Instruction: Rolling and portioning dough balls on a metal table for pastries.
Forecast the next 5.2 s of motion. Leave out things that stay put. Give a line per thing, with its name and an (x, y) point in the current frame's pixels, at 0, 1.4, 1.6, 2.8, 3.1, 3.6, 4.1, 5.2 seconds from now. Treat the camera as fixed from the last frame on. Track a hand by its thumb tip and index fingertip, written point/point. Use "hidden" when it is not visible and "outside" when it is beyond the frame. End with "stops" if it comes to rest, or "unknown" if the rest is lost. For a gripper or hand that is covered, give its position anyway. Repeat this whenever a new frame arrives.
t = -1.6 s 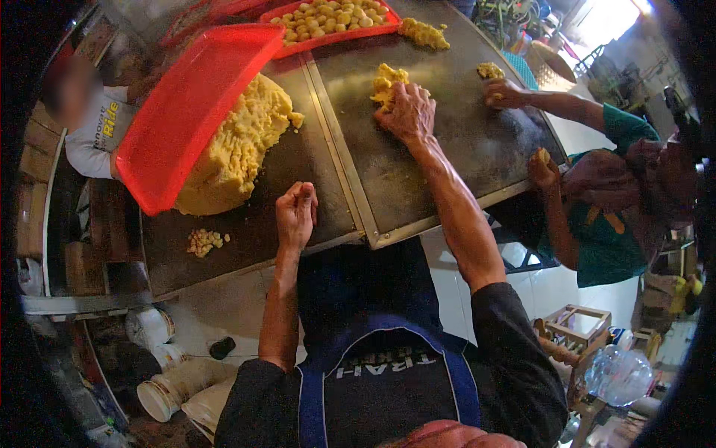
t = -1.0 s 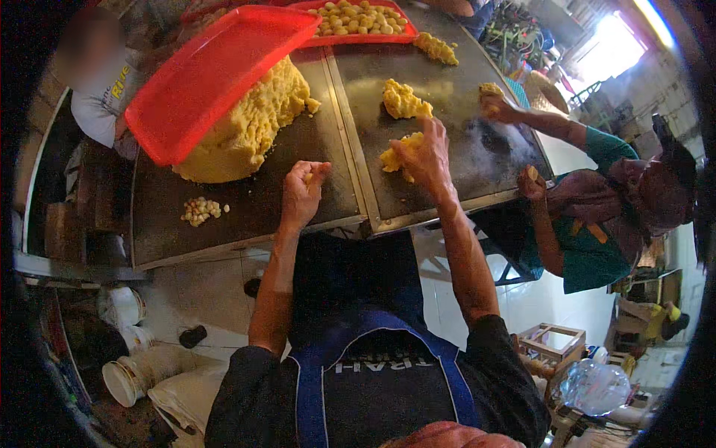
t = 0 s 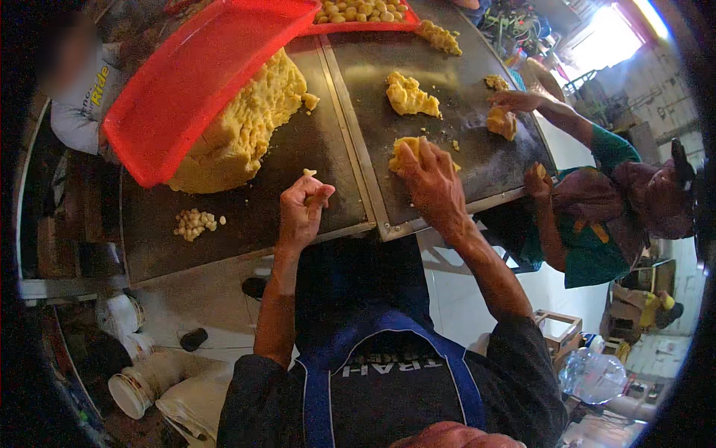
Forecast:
elongated lump of yellow dough: (414, 157) (438, 170) (438, 170) (420, 132) (426, 137) stops
small yellow dough ball: hidden hidden hidden hidden (316, 190) (313, 192) hidden (347, 191)
left hand: (334, 187)/(327, 196) (319, 178)/(317, 199) (308, 186)/(310, 204) (288, 182)/(295, 198) (333, 178)/(326, 184) (335, 179)/(329, 188) (338, 179)/(342, 189) (348, 176)/(347, 163)
right hand: (400, 169)/(412, 135) (378, 150)/(388, 153) (359, 199)/(372, 197) (423, 146)/(436, 125) (433, 162)/(446, 138) (447, 166)/(453, 151) (441, 170)/(456, 148) (452, 168)/(461, 151)

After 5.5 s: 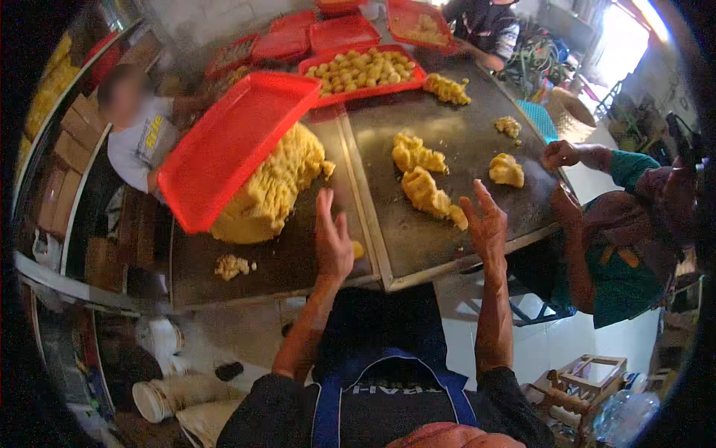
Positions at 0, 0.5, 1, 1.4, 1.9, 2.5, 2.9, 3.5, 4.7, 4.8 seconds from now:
small yellow dough ball: (356, 250) (343, 248) (344, 252) (345, 256) (346, 261) hidden hidden hidden (210, 293) (210, 291)
handful of pale filling pieces: hidden (439, 30) (439, 30) (439, 30) (432, 52) (450, 59) (430, 49) (451, 27) (216, 259) (208, 261)
left hand: (355, 218)/(326, 192) (356, 250)/(342, 224) (351, 255)/(351, 244) (355, 258)/(351, 247) (357, 257)/(353, 246) (357, 258)/(356, 248) (354, 253)/(351, 247) (360, 254)/(355, 248) (196, 286)/(196, 282) (195, 283)/(195, 279)
right hand: (465, 198)/(480, 180) (453, 109)/(460, 101) (432, 52)/(439, 45) (428, 75)/(442, 64) (426, 74)/(440, 70) (443, 72)/(437, 70) (445, 38)/(442, 41) (466, 18)/(458, 15) (207, 243)/(211, 243) (209, 257)/(214, 251)

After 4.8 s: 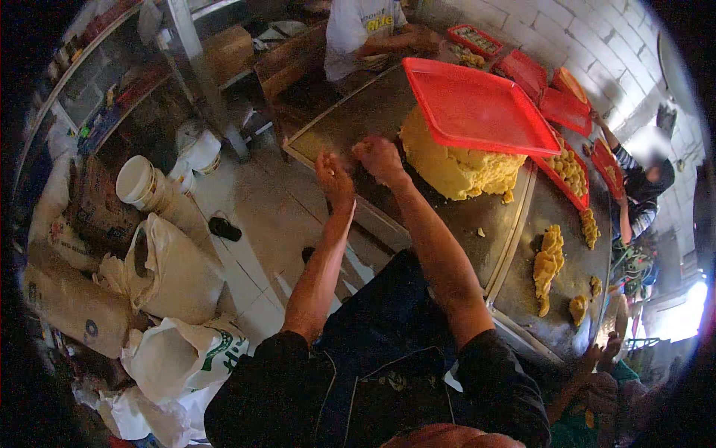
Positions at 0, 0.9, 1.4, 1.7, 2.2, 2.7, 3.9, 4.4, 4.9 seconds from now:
small yellow dough ball: (332, 171) (391, 195) hidden hidden hidden hidden hidden hidden hidden
small piece of yellow dough: (544, 308) (544, 308) (539, 308) (537, 308) hidden hidden (530, 313) (531, 312) (527, 303)
left hand: (331, 153)/(323, 149) (393, 182)/(397, 175) (476, 238)/(477, 237) (519, 218)/(520, 223) (500, 230)/(504, 221) (477, 228)/(477, 225) (473, 253)/(472, 247) (496, 235)/(496, 227) (495, 230)/(496, 222)
right hand: (358, 149)/(364, 149) (476, 246)/(487, 234) (538, 304)/(546, 295) (535, 308)/(540, 304) (536, 316)/(539, 311) (529, 298)/(535, 294) (524, 317)/(533, 309) (531, 322)/(538, 313) (524, 306)/(532, 300)

